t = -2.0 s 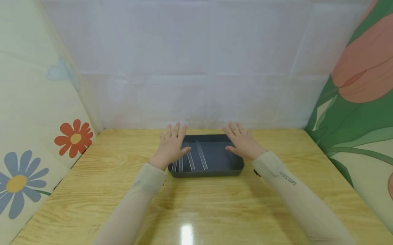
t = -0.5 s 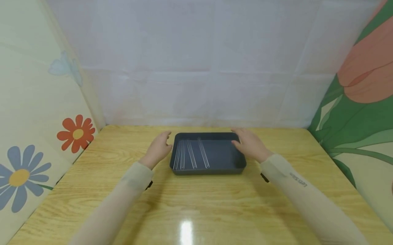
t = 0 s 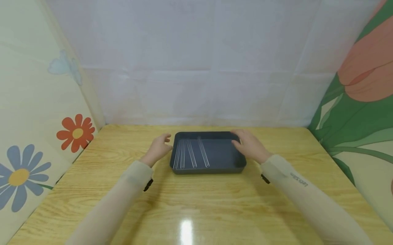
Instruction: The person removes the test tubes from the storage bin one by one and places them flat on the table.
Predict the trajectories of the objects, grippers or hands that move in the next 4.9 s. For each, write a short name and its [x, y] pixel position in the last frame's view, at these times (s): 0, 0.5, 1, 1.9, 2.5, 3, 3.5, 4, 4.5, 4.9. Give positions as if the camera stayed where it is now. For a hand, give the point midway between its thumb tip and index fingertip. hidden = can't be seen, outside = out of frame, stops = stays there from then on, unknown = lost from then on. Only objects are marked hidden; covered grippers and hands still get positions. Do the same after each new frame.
right hand: [224, 136] [223, 136] [221, 137] [219, 136] [213, 135] [208, 138] [202, 140] [198, 142] [195, 145] [194, 147]

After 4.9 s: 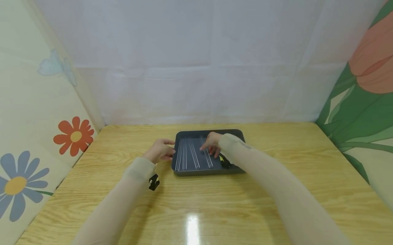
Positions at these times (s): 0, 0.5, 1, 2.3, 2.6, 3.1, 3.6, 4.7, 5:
clear glass test tube: [207, 153] [207, 153] [208, 152] [207, 146] [208, 146] [215, 145] [223, 145] [233, 145] [237, 144]
right hand: [196, 147] [198, 148] [198, 148] [196, 139] [198, 138] [204, 137] [212, 136] [222, 135] [226, 134]

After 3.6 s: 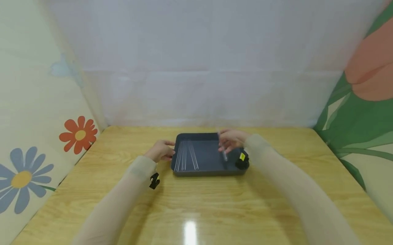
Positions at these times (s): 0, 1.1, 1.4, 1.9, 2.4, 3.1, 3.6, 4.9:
clear glass test tube: [222, 146] [232, 146] [236, 145] [241, 145] [247, 145] [254, 145] [257, 146] [261, 153]
right hand: [212, 138] [222, 137] [225, 136] [231, 136] [238, 136] [244, 138] [249, 139] [252, 147]

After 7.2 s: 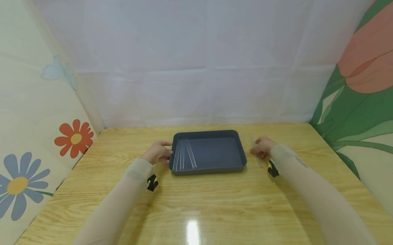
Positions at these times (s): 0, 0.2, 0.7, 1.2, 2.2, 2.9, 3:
right hand: [247, 146] [248, 146] [251, 146] [254, 143] [244, 136] [233, 135] [231, 135]

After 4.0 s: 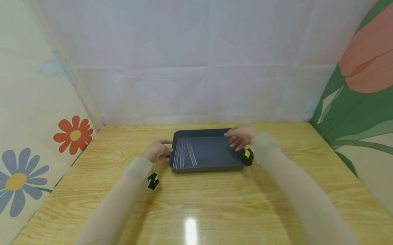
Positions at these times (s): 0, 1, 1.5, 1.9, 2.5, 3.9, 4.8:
right hand: [219, 135] [208, 138] [205, 137] [202, 138] [197, 141] [183, 146] [183, 149]

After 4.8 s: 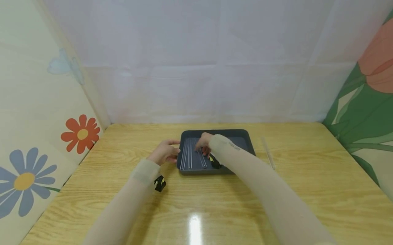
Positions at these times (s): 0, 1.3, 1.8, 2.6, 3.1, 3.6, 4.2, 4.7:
clear glass test tube: [201, 154] [212, 147] [219, 147] [230, 147] [236, 147] [240, 147] [247, 146] [253, 145]
right hand: [191, 149] [203, 137] [209, 136] [219, 136] [224, 136] [228, 136] [236, 134] [241, 134]

